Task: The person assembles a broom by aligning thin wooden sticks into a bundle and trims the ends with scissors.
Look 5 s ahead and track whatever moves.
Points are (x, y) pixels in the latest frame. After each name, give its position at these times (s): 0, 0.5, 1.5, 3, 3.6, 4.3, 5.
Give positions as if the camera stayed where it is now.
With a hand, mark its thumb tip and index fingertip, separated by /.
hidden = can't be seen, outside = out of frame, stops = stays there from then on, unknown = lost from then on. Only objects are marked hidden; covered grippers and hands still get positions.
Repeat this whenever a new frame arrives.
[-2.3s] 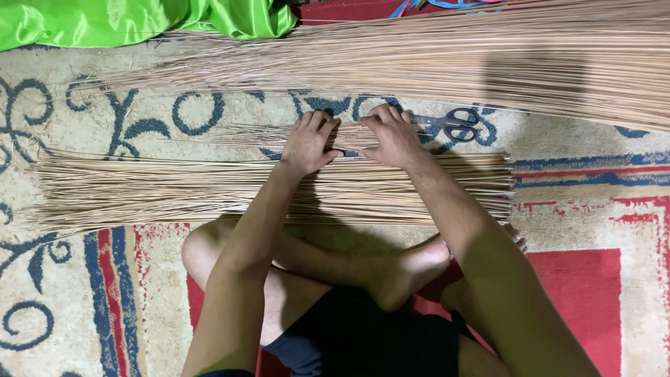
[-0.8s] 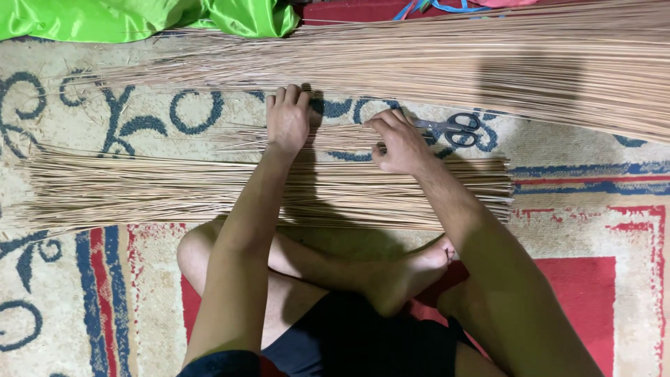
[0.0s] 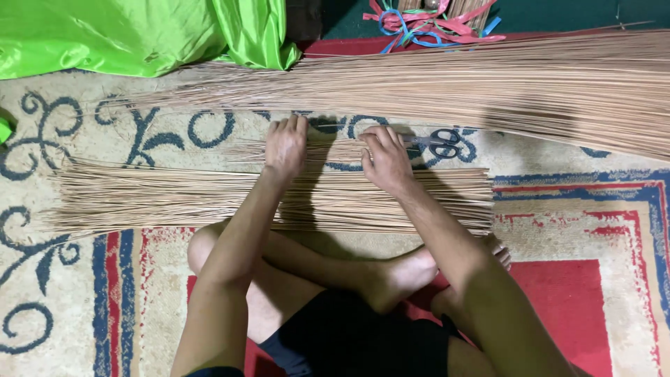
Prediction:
thin wooden stick: (333, 125) (351, 164) (371, 172) hidden hidden hidden hidden
left hand: (303, 134)/(303, 130) (298, 180)/(299, 179) (347, 185)/(353, 171) (315, 186)/(316, 185) (313, 185)/(329, 171) (314, 186)/(330, 171) (324, 180)/(326, 177)
right hand: (366, 152)/(360, 139) (395, 175)/(395, 171) (386, 184)/(386, 181) (441, 192)/(433, 185) (452, 191)/(444, 184) (452, 192)/(444, 186) (448, 195)/(443, 190)

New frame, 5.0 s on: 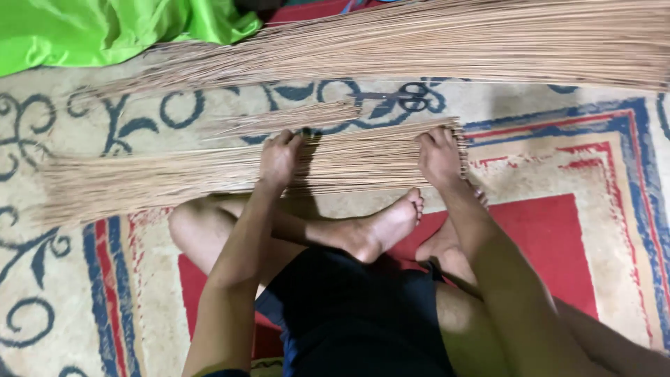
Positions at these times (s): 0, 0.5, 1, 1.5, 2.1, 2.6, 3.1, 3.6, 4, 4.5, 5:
black-handled scissors: (403, 97) (403, 97) (403, 97) (403, 97) (403, 97) (403, 97) (403, 97) (403, 97) (394, 98) (380, 83) (301, 170)
thin wooden stick: hidden hidden hidden hidden (378, 124) (369, 130) (379, 125) (392, 123) (395, 119) (383, 117) (379, 112)
left hand: (300, 146)/(302, 143) (296, 149)/(297, 147) (291, 153)/(300, 135) (287, 154)/(299, 137) (325, 135)/(329, 130) (357, 138)/(357, 138) (324, 140)/(325, 139) (298, 132)/(296, 131) (284, 131)/(285, 132) (278, 126)/(281, 123) (268, 116)/(266, 103)
right hand: (422, 146)/(418, 142) (417, 144)/(413, 140) (422, 142)/(411, 137) (422, 141)/(412, 134) (410, 127)/(407, 124) (370, 138)/(371, 136) (406, 131)/(405, 129) (407, 128)/(406, 128) (409, 105)/(411, 94) (390, 113)/(396, 96) (293, 175)/(302, 185)

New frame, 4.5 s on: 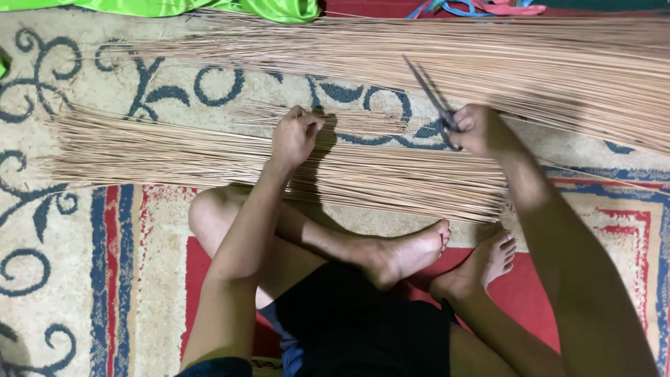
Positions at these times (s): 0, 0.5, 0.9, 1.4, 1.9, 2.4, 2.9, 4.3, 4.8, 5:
black-handled scissors: (440, 108) (334, 185) (328, 171) (326, 165) (355, 143) (422, 110) (452, 117) stops
thin wooden stick: (429, 141) (428, 136) (423, 132) (428, 138) (508, 149) (508, 149) (508, 149) (449, 162) (395, 159) hidden
left hand: (319, 128)/(322, 126) (313, 117)/(312, 102) (310, 122)/(306, 106) (308, 127)/(304, 114) (295, 119)/(293, 109) (322, 116)/(322, 107) (341, 120)/(341, 110) (324, 146)/(322, 141) (350, 166)/(354, 167) (308, 160)/(313, 159)
right hand: (444, 143)/(452, 126) (328, 188)/(333, 198) (317, 166)/(324, 179) (318, 160)/(326, 179) (354, 159)/(359, 162) (438, 126)/(439, 113) (449, 135)/(453, 131) (459, 175)/(459, 173) (429, 177)/(430, 176) (435, 178)/(433, 172)

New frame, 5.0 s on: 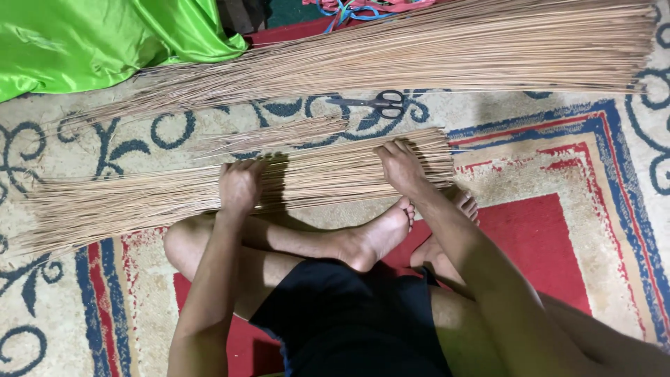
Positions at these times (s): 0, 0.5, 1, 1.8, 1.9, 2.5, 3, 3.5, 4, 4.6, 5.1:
thin wooden stick: hidden hidden hidden hidden hidden (341, 94) (335, 113) (341, 149) (344, 154) (325, 153) hidden
left hand: (261, 170)/(266, 168) (246, 174)/(246, 172) (243, 178)/(243, 175) (297, 122)/(296, 118) (298, 115)/(300, 115) (300, 123)/(300, 121) (319, 128)/(317, 120) (291, 165)/(291, 165) (335, 164)/(337, 166) (287, 165)/(285, 164) (288, 169)/(289, 169)
right hand: (381, 158)/(377, 153) (373, 157)/(368, 154) (367, 159)/(363, 157) (372, 118)/(366, 105) (375, 126)/(371, 112) (354, 99)/(354, 94) (347, 116)/(349, 114) (374, 152)/(374, 150) (349, 162)/(348, 161) (380, 155)/(378, 152) (376, 157)/(372, 157)

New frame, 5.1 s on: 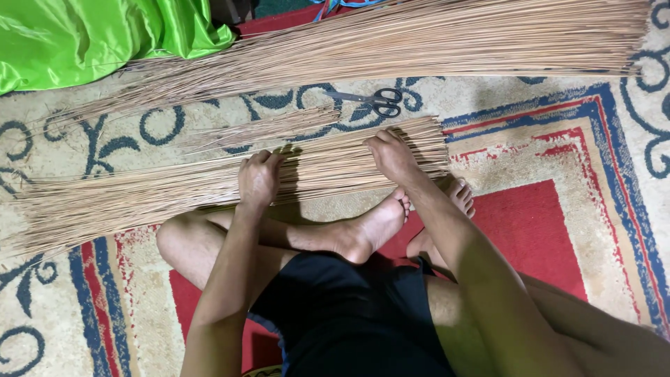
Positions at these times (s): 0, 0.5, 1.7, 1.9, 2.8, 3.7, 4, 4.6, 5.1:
thin wooden stick: hidden hidden hidden hidden (299, 82) (301, 82) (309, 117) (325, 136) (323, 135)
left hand: (282, 162)/(282, 162) (283, 160)/(284, 156) (282, 166)/(277, 164) (280, 162)/(280, 158) (280, 91)/(280, 87) (280, 91)/(280, 87) (292, 126)/(294, 118) (302, 154)/(305, 151) (277, 152)/(279, 151)
right hand: (370, 148)/(366, 147) (369, 144)/(364, 141) (365, 149)/(362, 146) (368, 150)/(366, 141) (329, 107)/(328, 98) (325, 101)/(323, 92) (323, 124)/(318, 115) (351, 138)/(351, 136) (380, 134)/(378, 131)

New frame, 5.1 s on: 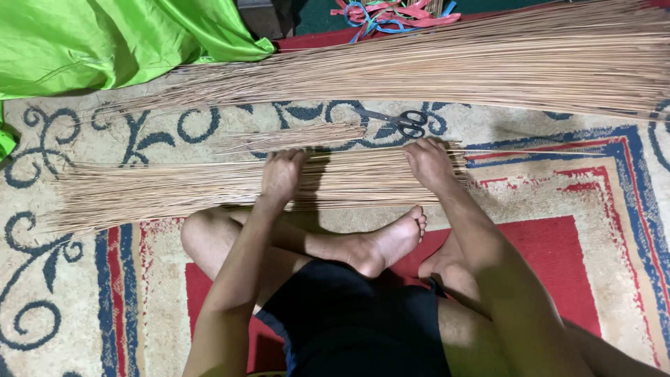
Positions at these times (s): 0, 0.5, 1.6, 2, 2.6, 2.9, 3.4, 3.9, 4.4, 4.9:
thin wooden stick: (351, 150) (356, 154) (304, 155) (316, 158) (319, 155) (317, 155) (314, 155) (305, 145) (268, 148) (245, 148)
left hand: (305, 162)/(307, 160) (350, 164)/(351, 166) (343, 168)/(349, 168) (364, 162)/(371, 162) (377, 158)/(377, 158) (379, 155)/(378, 156) (370, 158)/(371, 159) (360, 142)/(359, 147) (357, 136)/(360, 138) (353, 137)/(354, 143)
right hand: (406, 155)/(404, 151) (360, 164)/(363, 161) (407, 160)/(402, 159) (448, 159)/(444, 152) (442, 152)/(439, 150) (440, 153)/(437, 150) (443, 154)/(441, 149) (456, 120)/(460, 114) (455, 116)/(471, 102) (466, 124)/(481, 111)

